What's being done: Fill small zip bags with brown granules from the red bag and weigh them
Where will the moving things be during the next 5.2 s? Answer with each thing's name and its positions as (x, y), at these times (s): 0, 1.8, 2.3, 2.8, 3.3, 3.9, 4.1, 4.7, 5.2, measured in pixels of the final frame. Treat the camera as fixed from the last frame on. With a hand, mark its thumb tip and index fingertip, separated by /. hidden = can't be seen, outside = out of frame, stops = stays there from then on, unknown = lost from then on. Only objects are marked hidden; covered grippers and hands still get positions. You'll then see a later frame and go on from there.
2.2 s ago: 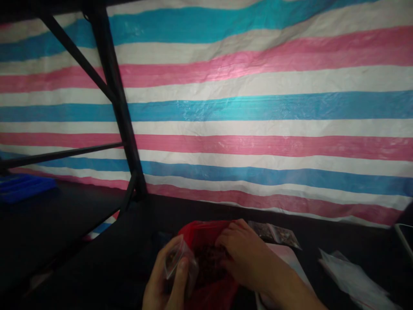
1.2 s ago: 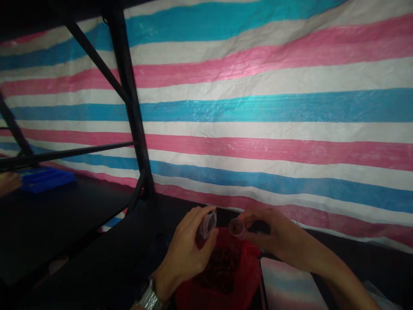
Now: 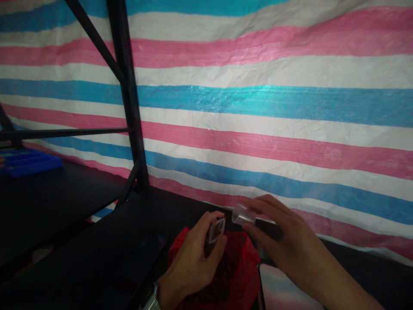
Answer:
small clear zip bag: (214, 235) (236, 210) (281, 271) (293, 298) (294, 300) (294, 302) (298, 304) (259, 242) (254, 231)
small clear measuring cup: (243, 216) (228, 288) (230, 278) hidden hidden hidden hidden hidden hidden
left hand: (220, 232)/(225, 217) (243, 180)/(250, 181) (244, 208)/(251, 209) (233, 228)/(251, 229) (245, 252)/(267, 255) (252, 256)/(270, 257) (249, 248)/(266, 250) (254, 224)/(254, 236) (249, 218)/(247, 227)
right hand: (241, 224)/(230, 207) (226, 295)/(220, 284) (289, 258)/(297, 271) (305, 269)/(303, 277) unknown

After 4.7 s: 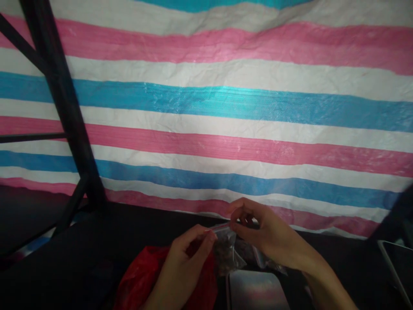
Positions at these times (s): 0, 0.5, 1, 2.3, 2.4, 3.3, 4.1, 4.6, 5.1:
small clear zip bag: (226, 250) (221, 240) (215, 241) (216, 241) (219, 243) (232, 233) stops
small clear measuring cup: hidden hidden hidden hidden hidden outside (175, 307) (183, 281) (187, 281)
left hand: (218, 233)/(219, 245) (212, 228)/(213, 237) (208, 229)/(206, 240) (208, 227)/(206, 235) (209, 228)/(208, 237) (163, 279)/(176, 289) (144, 259)/(153, 272) (176, 260)/(185, 265) (147, 285)/(162, 289)
right hand: (230, 224)/(228, 221) (224, 221)/(222, 220) (214, 228)/(214, 229) (218, 226)/(210, 220) (220, 226)/(211, 221) (182, 297)/(171, 290) outside/(167, 307) (189, 287)/(170, 274) (196, 279)/(180, 275)

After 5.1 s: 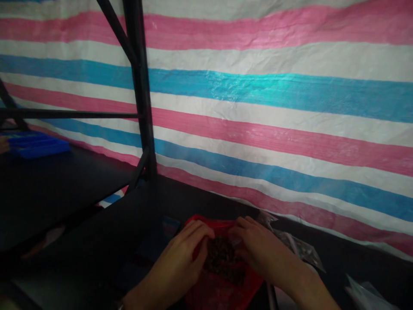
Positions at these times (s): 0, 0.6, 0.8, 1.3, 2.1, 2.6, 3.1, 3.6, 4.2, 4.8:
small clear measuring cup: (236, 245) (230, 265) (230, 265) hidden hidden hidden hidden (229, 249) (242, 230) (227, 239)
small clear zip bag: hidden hidden (369, 307) (319, 277) (233, 283) (217, 246) (208, 235) (208, 237) (217, 232) (225, 243)
left hand: (207, 239)/(218, 245) (219, 269)/(232, 264) (213, 272)/(228, 270) outside/(234, 275) (234, 303)/(234, 258) (214, 247)/(211, 222) (209, 230)/(206, 216) (208, 220)/(206, 215) (214, 235)/(216, 214) (222, 249)/(227, 225)
right hand: (241, 246)/(226, 240) (299, 264)/(291, 245) (361, 282)/(361, 288) (317, 279)/(316, 274) (234, 276)/(243, 279) (238, 267)/(225, 250) (250, 248)/(241, 242) (233, 258)/(224, 248) (243, 241)/(237, 228) (240, 249)/(220, 234)

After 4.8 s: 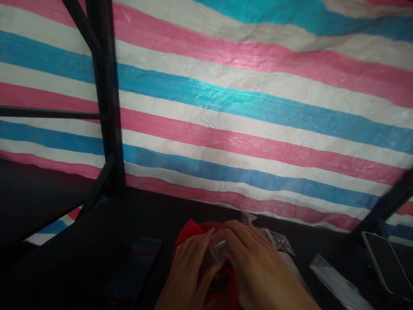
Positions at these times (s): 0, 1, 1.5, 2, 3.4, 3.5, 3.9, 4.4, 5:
small clear measuring cup: (221, 248) (221, 241) (221, 238) (222, 236) (210, 252) (213, 249) (219, 237) (216, 254) (223, 269)
small clear zip bag: (216, 252) (195, 255) (197, 238) (209, 249) (192, 245) (189, 239) (208, 250) (184, 248) (180, 256)
left hand: (214, 259)/(216, 233) (193, 230)/(199, 232) (198, 240)/(194, 221) (208, 255)/(208, 232) (197, 228)/(191, 225) (198, 229)/(190, 222) (204, 255)/(206, 232) (190, 238)/(186, 228) (190, 238)/(186, 238)
right hand: (232, 255)/(211, 244) (217, 271)/(208, 259) (226, 247)/(216, 240) (232, 235)/(214, 232) (219, 263)/(212, 255) (223, 258)/(217, 252) (231, 241)/(216, 240) (229, 261)/(217, 252) (237, 275)/(221, 274)

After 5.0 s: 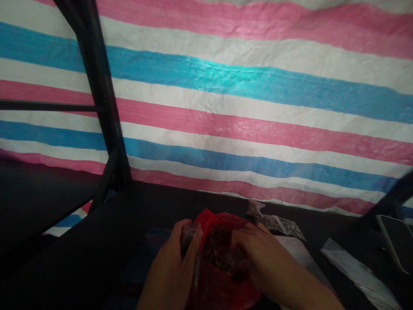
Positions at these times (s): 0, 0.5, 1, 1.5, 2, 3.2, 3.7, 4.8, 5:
small clear measuring cup: (235, 255) (223, 249) (230, 233) (237, 235) hidden hidden hidden hidden hidden
small clear zip bag: (191, 244) (196, 256) (217, 247) (214, 236) (230, 241) (247, 265) (235, 268) (241, 256) (246, 255)
left hand: (200, 227)/(196, 226) (200, 229)/(200, 226) (217, 251)/(219, 227) (217, 236)/(213, 212) (227, 239)/(218, 207) (245, 240)/(248, 245) (216, 247)/(211, 227) (211, 252)/(220, 237) (226, 245)/(228, 235)
right hand: (249, 260)/(233, 259) (237, 260)/(229, 251) (242, 241)/(228, 242) (243, 242)/(235, 235) (243, 241)/(235, 241) (248, 236)/(246, 224) (241, 247)/(241, 245) (246, 245)/(244, 230) (256, 250)/(254, 234)

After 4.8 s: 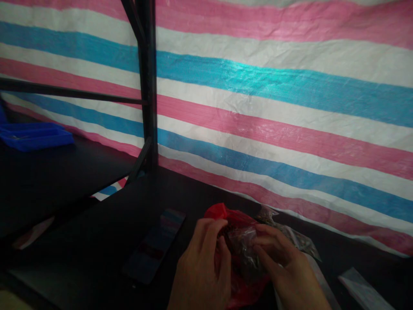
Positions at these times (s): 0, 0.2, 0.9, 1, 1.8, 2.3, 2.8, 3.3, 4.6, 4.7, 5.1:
small clear zip bag: (245, 251) (251, 252) (264, 254) (265, 252) (263, 258) (264, 263) (265, 259) (261, 257) (269, 262) (269, 262) (276, 264)
left hand: (218, 238)/(228, 228) (232, 237)/(235, 230) (256, 245)/(262, 239) (256, 246)/(263, 237) (257, 241)/(258, 245) (261, 249)/(262, 251) (260, 243)/(257, 244) (256, 242)/(259, 242) (261, 245)/(261, 249) (260, 243)/(259, 247) (262, 246)/(260, 250)
right hand: (252, 242)/(252, 229) (262, 249)/(262, 235) (278, 250)/(265, 246) (275, 250)/(263, 244) (275, 247)/(266, 253) (269, 247)/(266, 253) (272, 245)/(268, 254) (270, 247)/(262, 249) (268, 248)/(263, 250) (266, 249)/(259, 248) (272, 248)/(267, 252)

